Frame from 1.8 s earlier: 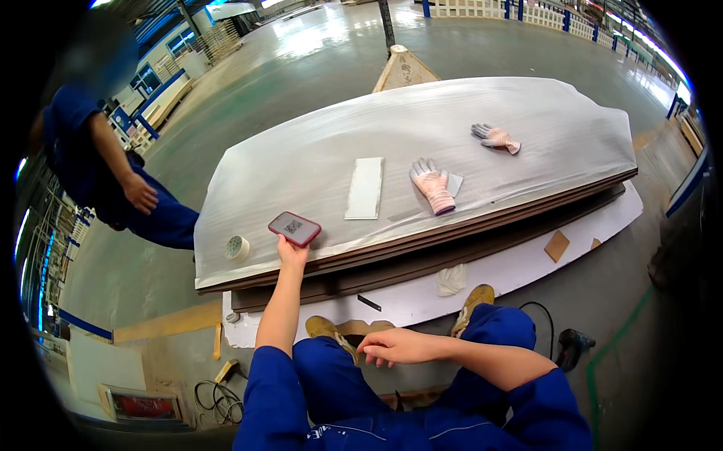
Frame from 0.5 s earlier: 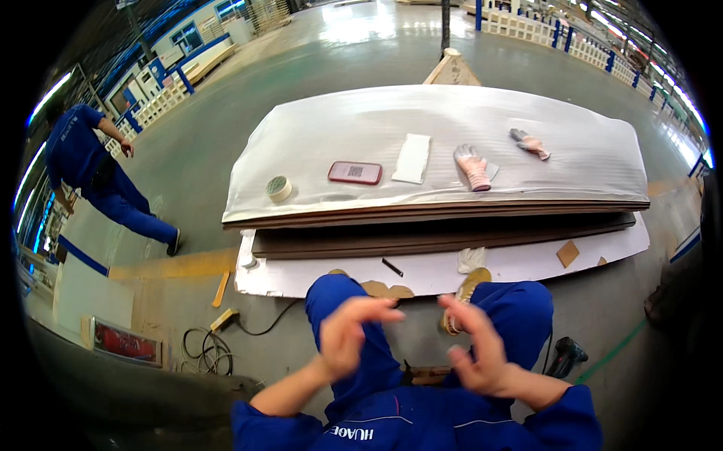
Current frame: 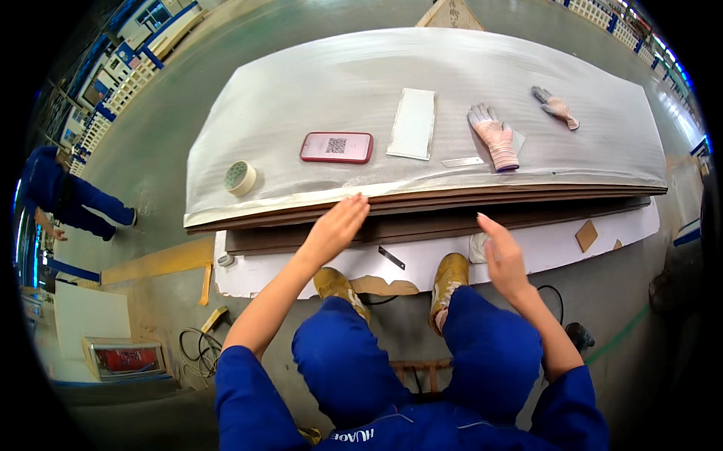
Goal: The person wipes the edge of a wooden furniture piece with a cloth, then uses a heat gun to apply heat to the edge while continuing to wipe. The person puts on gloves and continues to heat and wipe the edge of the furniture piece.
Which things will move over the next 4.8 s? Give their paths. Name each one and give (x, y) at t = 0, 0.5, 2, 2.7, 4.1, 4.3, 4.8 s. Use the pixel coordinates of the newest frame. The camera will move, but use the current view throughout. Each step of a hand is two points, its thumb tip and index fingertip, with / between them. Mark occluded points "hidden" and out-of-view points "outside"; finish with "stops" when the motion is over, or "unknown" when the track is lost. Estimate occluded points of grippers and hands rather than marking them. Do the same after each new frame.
white wiping cloth: (478, 248) (478, 248) (468, 268) (431, 296) (429, 228) (404, 230) (420, 228)
left hand: (359, 225)/(364, 205) (399, 237)/(400, 207) (356, 242)/(363, 219) (415, 290)/(421, 280) (364, 297)/(361, 295) stops
right hand: (489, 241)/(483, 219) (436, 240)/(431, 209) (473, 269)/(477, 268) (444, 288)/(427, 273) (422, 206)/(426, 200) (407, 208)/(413, 202) (403, 208)/(411, 199)

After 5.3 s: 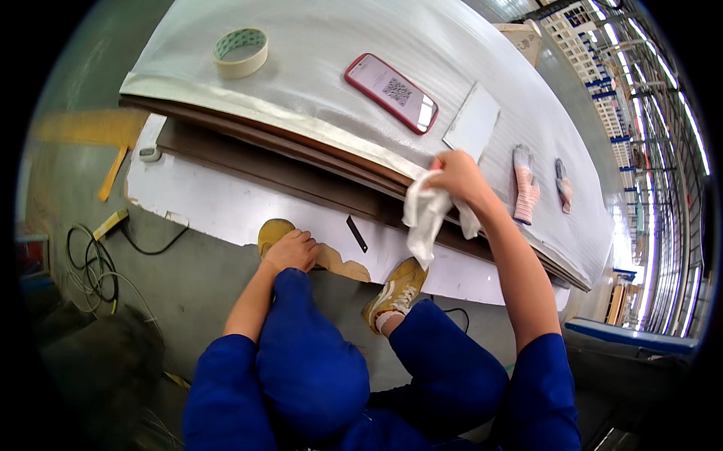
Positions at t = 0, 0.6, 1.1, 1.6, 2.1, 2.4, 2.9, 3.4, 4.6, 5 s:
white wiping cloth: (428, 212) (419, 208) (422, 213) (402, 201) (428, 213) (394, 193) (418, 214) (393, 198) (408, 199) (418, 209)
right hand: (422, 187)/(435, 178) (416, 193)/(434, 183) (416, 190)/(432, 186) (406, 185)/(423, 183) (422, 191)/(438, 190) (396, 178)/(415, 175) (418, 198)/(438, 198) (395, 183)/(417, 173) (408, 183)/(427, 180) (431, 198)/(441, 193)

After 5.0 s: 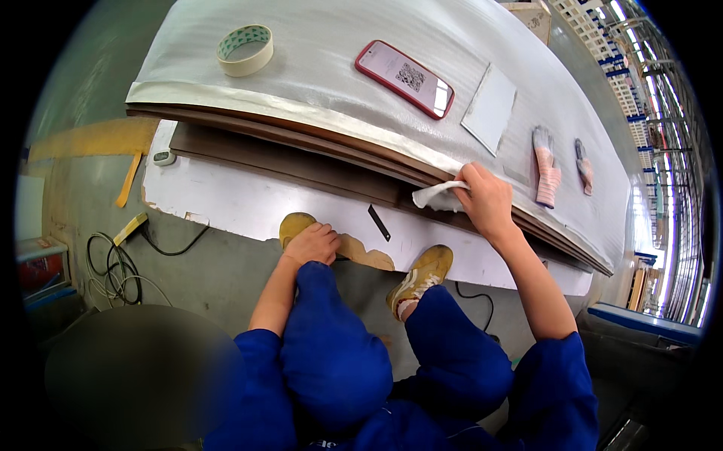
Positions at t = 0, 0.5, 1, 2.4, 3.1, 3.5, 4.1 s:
white wiping cloth: (441, 197) (374, 182) (402, 185) (472, 211) (474, 211) (466, 207) (475, 223)
left hand: (332, 253)/(332, 245) (332, 252)/(331, 246) (327, 252)/(330, 243) (316, 251)/(319, 246) stops
right hand: (453, 186)/(463, 180) (376, 150)/(386, 141) (408, 168)/(425, 160) (487, 216)/(495, 215) (491, 214)/(498, 215) (482, 211)/(490, 211) (497, 219)/(505, 221)

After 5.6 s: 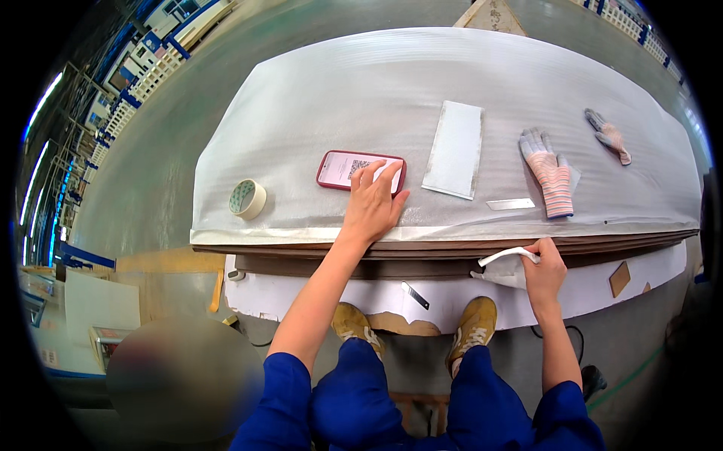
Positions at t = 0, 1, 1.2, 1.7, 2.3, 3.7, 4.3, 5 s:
white wiping cloth: (505, 267) (504, 267) (504, 266) (504, 266) (501, 265) (445, 265) (551, 289) (535, 322)
left hand: (402, 193)/(399, 163) (401, 193)/(397, 159) (403, 194)/(399, 160) (398, 192)/(392, 159) (337, 201)/(332, 180) (373, 327)/(375, 322) (420, 282)/(448, 275) (430, 287)/(448, 262)
right hand: (524, 252)/(533, 252) (522, 253)/(533, 253) (522, 253)/(532, 253) (525, 253)/(533, 253) (518, 254)/(527, 254) (465, 254)/(476, 254) (567, 285)/(568, 286) (546, 319)/(549, 317)

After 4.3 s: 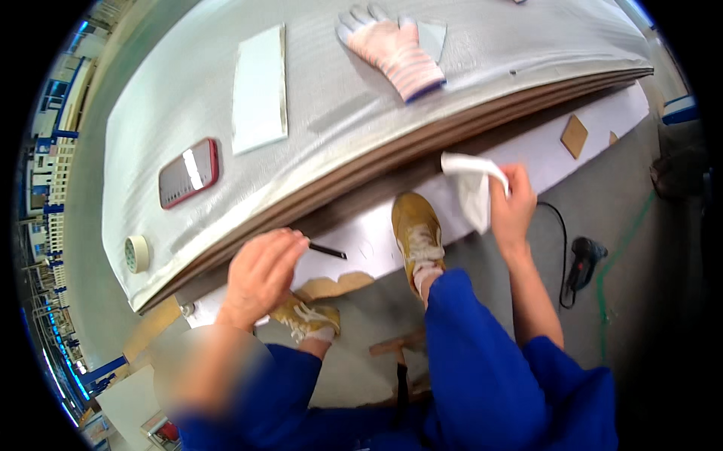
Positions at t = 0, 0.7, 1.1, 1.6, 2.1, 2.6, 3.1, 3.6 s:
white wiping cloth: (474, 186) (476, 229) (468, 236) (447, 234) (448, 235) (444, 238) (441, 238) (437, 240)
left hand: (285, 258)/(302, 240) (312, 252)/(308, 219) (448, 183)/(459, 144) (237, 276)/(243, 251) (265, 264)/(246, 241) (374, 213)/(378, 177) (266, 225)/(243, 216) (288, 208)/(224, 187)
right hand: (495, 173)/(498, 174) (490, 220)/(493, 217) (470, 225)/(473, 222) (457, 226)/(461, 223) (459, 226)/(462, 223) (453, 226)/(455, 224) (451, 228)/(454, 225) (445, 230)/(448, 227)

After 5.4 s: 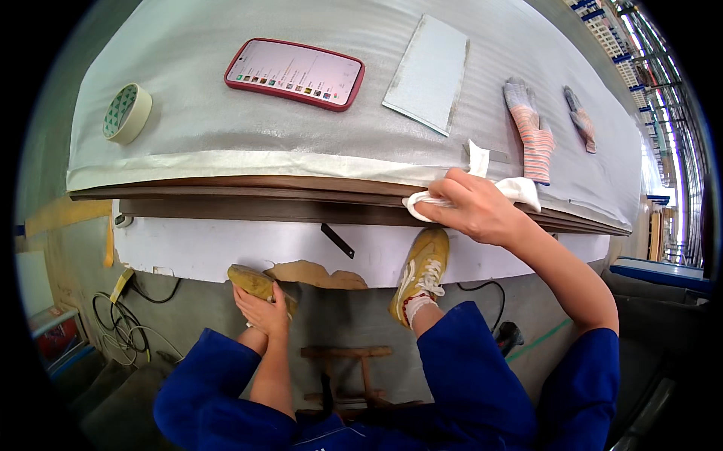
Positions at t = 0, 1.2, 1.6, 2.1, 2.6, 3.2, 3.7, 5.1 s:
white wiping cloth: (452, 201) (461, 199) (462, 198) (453, 201) (480, 203) (458, 196) (496, 204) (531, 224)
right hand: (448, 216)/(423, 205) (455, 210)/(437, 197) (456, 207)/(437, 198) (447, 203)/(430, 197) (476, 209)/(461, 200) (447, 207)/(430, 198) (459, 212)/(450, 200) (535, 221)/(536, 217)

